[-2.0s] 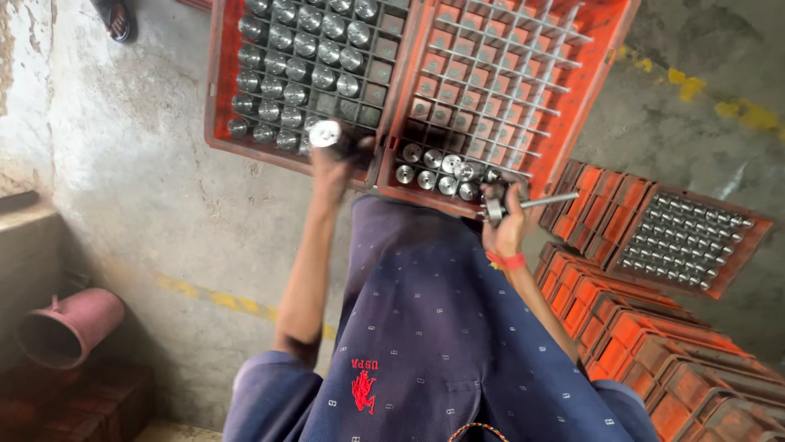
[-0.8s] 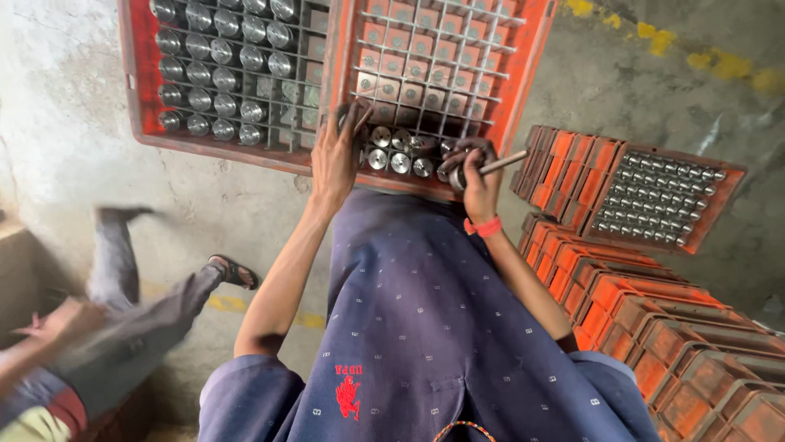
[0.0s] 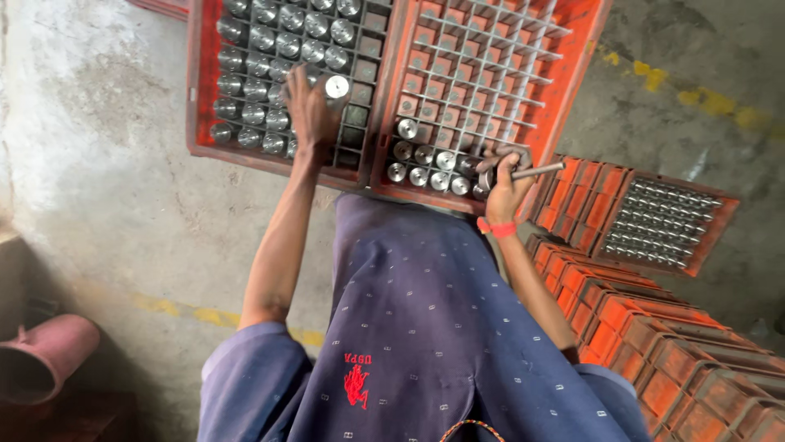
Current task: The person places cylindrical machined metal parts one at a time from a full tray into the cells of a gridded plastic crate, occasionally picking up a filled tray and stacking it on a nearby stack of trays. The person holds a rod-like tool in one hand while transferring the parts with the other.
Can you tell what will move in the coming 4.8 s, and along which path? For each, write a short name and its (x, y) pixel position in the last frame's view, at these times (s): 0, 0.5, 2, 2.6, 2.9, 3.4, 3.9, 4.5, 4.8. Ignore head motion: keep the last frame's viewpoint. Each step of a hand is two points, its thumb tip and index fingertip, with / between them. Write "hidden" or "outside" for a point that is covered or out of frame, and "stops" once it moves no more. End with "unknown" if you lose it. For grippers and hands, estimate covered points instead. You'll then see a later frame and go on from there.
metal gauge tool with rod handle: (510, 176) (501, 198) (518, 202) (500, 201) (496, 207) (525, 215) (564, 209) (528, 212) (499, 193)
machined steel cylinder: (336, 88) (419, 185) (428, 134) stops
machined steel cylinder: (302, 128) (302, 128) (302, 128) (295, 133) (333, 155) (481, 222) (450, 175) (449, 140) (449, 140)
left hand: (354, 92)/(329, 72) (422, 189)/(423, 173) (394, 156)/(405, 138) (306, 142)/(277, 122) (352, 147)/(346, 147) (479, 232)/(476, 207) (451, 187)/(444, 157) (299, 159)/(296, 135) (302, 154)/(280, 135)
right hand: (509, 155)/(497, 158) (492, 176)/(489, 176) (520, 179)/(512, 176) (501, 178)/(494, 178) (495, 185)/(505, 177) (518, 190)/(512, 188) (566, 189)/(559, 185) (531, 187)/(524, 187) (501, 168)/(493, 169)

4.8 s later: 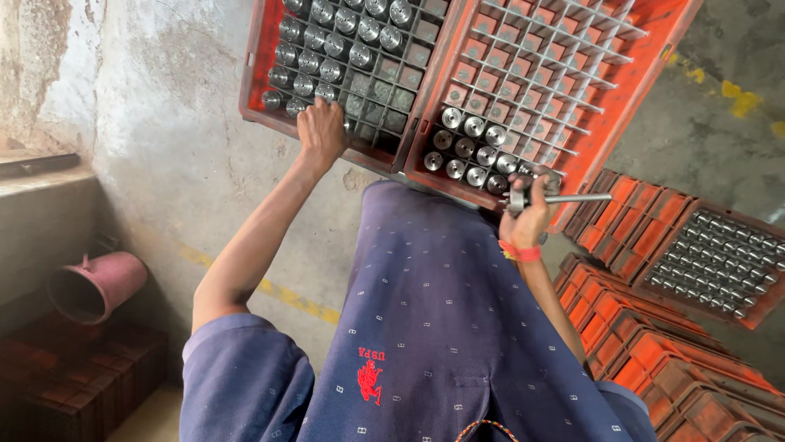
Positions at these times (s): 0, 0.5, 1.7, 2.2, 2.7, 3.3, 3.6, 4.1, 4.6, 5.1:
metal gauge tool with rod handle: (540, 200) (542, 220) (603, 229) (577, 232) (547, 208) (544, 205) (548, 223) (599, 216) (570, 230) (541, 214)
machined steel cylinder: (340, 125) (337, 111) (513, 148) stops
machined steel cylinder: (330, 70) (330, 70) (330, 70) (330, 70) (322, 75) (486, 203) (509, 225) (530, 165) (539, 153) (539, 153)
left hand: (348, 133)/(330, 112) (356, 135)/(354, 107) (487, 163)/(508, 142) (350, 88)/(342, 73) (337, 83)/(310, 57) (487, 212)/(484, 191) (502, 235)/(501, 218) (507, 177)/(515, 142) (401, 110)/(407, 87) (369, 81)/(344, 60)
right hand: (547, 175)/(538, 175) (544, 198)/(550, 193) (611, 209)/(607, 205) (587, 210)/(578, 206) (551, 186)/(543, 185) (543, 180)/(534, 178) (543, 196)/(535, 198) (611, 195)/(600, 188) (578, 207)/(571, 206) (545, 190)/(541, 191)

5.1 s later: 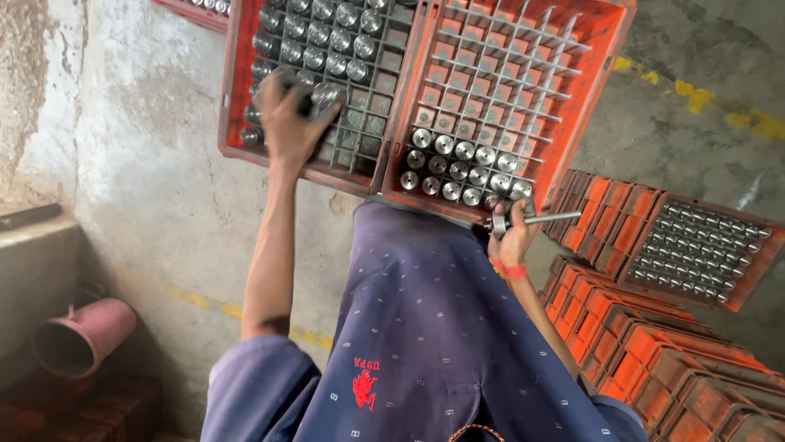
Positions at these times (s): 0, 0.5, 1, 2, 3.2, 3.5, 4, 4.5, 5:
metal gauge tool with rod handle: (519, 221) (519, 211) (539, 225) (556, 230) (514, 220) (550, 209) (549, 223) (524, 213) (509, 218)
machined steel cylinder: (326, 98) (457, 209) (505, 237) (528, 170) stops
machined steel cylinder: (306, 83) (306, 83) (306, 83) (304, 85) (475, 224) (461, 203) (423, 118) stops
machined steel cylinder: (301, 129) (301, 129) (301, 129) (301, 129) (301, 129) (301, 129) (301, 129) (300, 127) (336, 141)
left hand: (341, 110)/(316, 94) (459, 216)/(457, 202) (502, 251)/(497, 231) (319, 94)/(307, 72) (471, 235)/(471, 215) (459, 218)/(449, 187) (401, 142)/(411, 118) (315, 139)/(291, 120) (361, 154)/(352, 140)
right hand: (520, 198)/(516, 199) (514, 189)/(509, 187) (535, 203)/(527, 204) (560, 206)/(553, 205) (506, 194)/(500, 196) (553, 188)/(546, 186) (554, 201)/(548, 198) (528, 191)/(522, 191) (506, 197)/(505, 196)

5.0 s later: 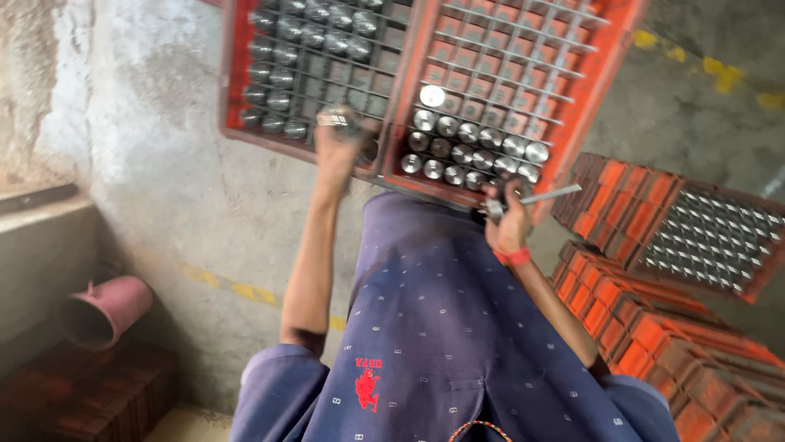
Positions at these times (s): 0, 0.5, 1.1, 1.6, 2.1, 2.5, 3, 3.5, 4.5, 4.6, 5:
metal gauge tool with rod handle: (516, 203) (555, 221) (571, 221) (614, 202) (544, 210) (510, 187) (511, 195) (528, 209) (569, 231) (569, 229) (536, 205)
machined steel cylinder: (336, 122) (517, 228) (550, 241) (457, 106) (454, 100) stops
machined steel cylinder: (296, 129) (296, 129) (296, 129) (296, 129) (296, 129) (296, 131) (393, 135) (494, 215) (476, 105) stops
left hand: (363, 136)/(354, 120) (509, 239)/(508, 222) (539, 255)/(531, 234) (434, 120)/(438, 91) (303, 144)/(296, 120) (311, 139)/(297, 126) (410, 148)/(399, 140) (488, 228)/(487, 210) (317, 149)/(314, 131) (279, 139)/(275, 124) (283, 132)/(271, 121)
right hand: (514, 181)/(513, 179) (546, 195)/(540, 195) (561, 201)/(553, 203) (619, 179)/(611, 177) (546, 185)/(544, 181) (509, 165)/(502, 165) (509, 176)/(507, 173) (520, 181)/(513, 185) (573, 204)/(564, 201) (571, 203)/(562, 200) (535, 181)/(529, 182)

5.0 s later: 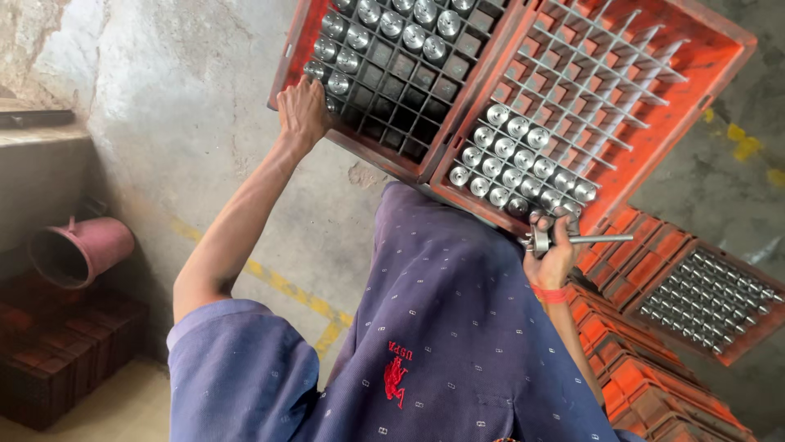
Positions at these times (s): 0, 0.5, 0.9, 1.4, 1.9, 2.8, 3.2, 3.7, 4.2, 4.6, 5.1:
metal gauge tool with rod handle: (563, 241) (539, 234) (565, 239) (618, 253) (592, 261) (562, 227) (575, 175) (573, 195) (638, 208) (613, 225) (622, 238)
machined steel cylinder: (326, 104) (412, 129) (524, 237) (540, 179) (564, 146) stops
machined steel cylinder: (304, 96) (304, 96) (304, 96) (304, 96) (304, 96) (306, 74) (498, 157) (535, 195) (553, 136) (561, 138) (568, 148)
left hand: (324, 113)/(315, 99) (426, 141)/(414, 142) (502, 237)/(512, 219) (517, 188)/(518, 160) (434, 140)/(443, 124) (299, 84)/(285, 58) (506, 169)/(500, 153) (531, 213)/(536, 192) (543, 151)/(561, 134) (552, 147)/(573, 134) (423, 106)/(430, 86)
right hand: (568, 218)/(561, 217) (543, 212)/(537, 207) (569, 210)/(557, 208) (628, 233)/(624, 225) (602, 242)/(589, 235) (566, 200)/(560, 196) (575, 149)/(573, 144) (576, 168)/(566, 167) (657, 182)/(654, 175) (626, 197)/(622, 190) (629, 213)/(625, 209)

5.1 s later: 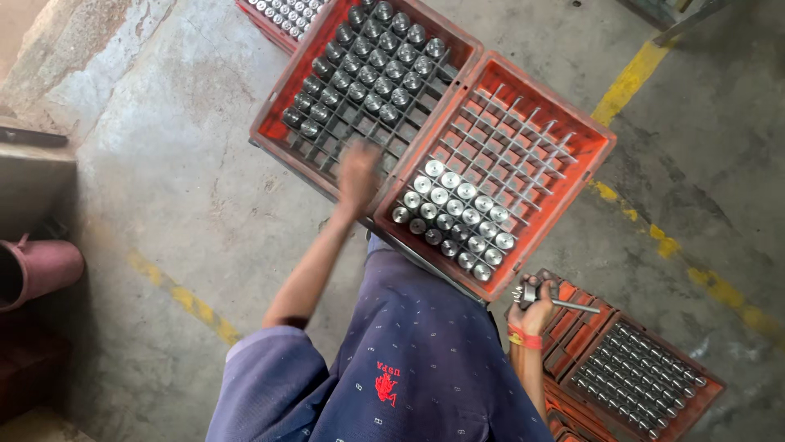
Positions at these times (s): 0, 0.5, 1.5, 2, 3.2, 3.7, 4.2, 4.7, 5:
metal gauge tool with rod handle: (546, 300) (509, 255) (498, 225) (568, 278) (510, 239) (507, 214) (507, 258) (494, 268) (545, 289)
machined steel cylinder: (310, 129) (310, 124) (463, 237) (480, 233) hidden hidden hidden (510, 230) hidden
machined steel cylinder: (292, 118) (292, 118) (292, 118) hidden (288, 111) (422, 188) (458, 252) (456, 269) (440, 163)
left hand: (380, 164)/(386, 149) (319, 136)/(309, 109) (462, 254)/(464, 239) (474, 248)/(484, 224) (305, 117)/(288, 89) (436, 199)/(433, 186) (455, 269)/(461, 243) (452, 287)/(460, 262) (434, 175)/(442, 151)
right hand: (551, 277)/(547, 273) (512, 231)/(508, 225) (493, 201)/(487, 201) (581, 255)/(578, 249) (512, 219)/(497, 218) (498, 192)/(492, 188) (500, 238)/(502, 229) (491, 249)/(490, 244) (543, 265)/(545, 259)

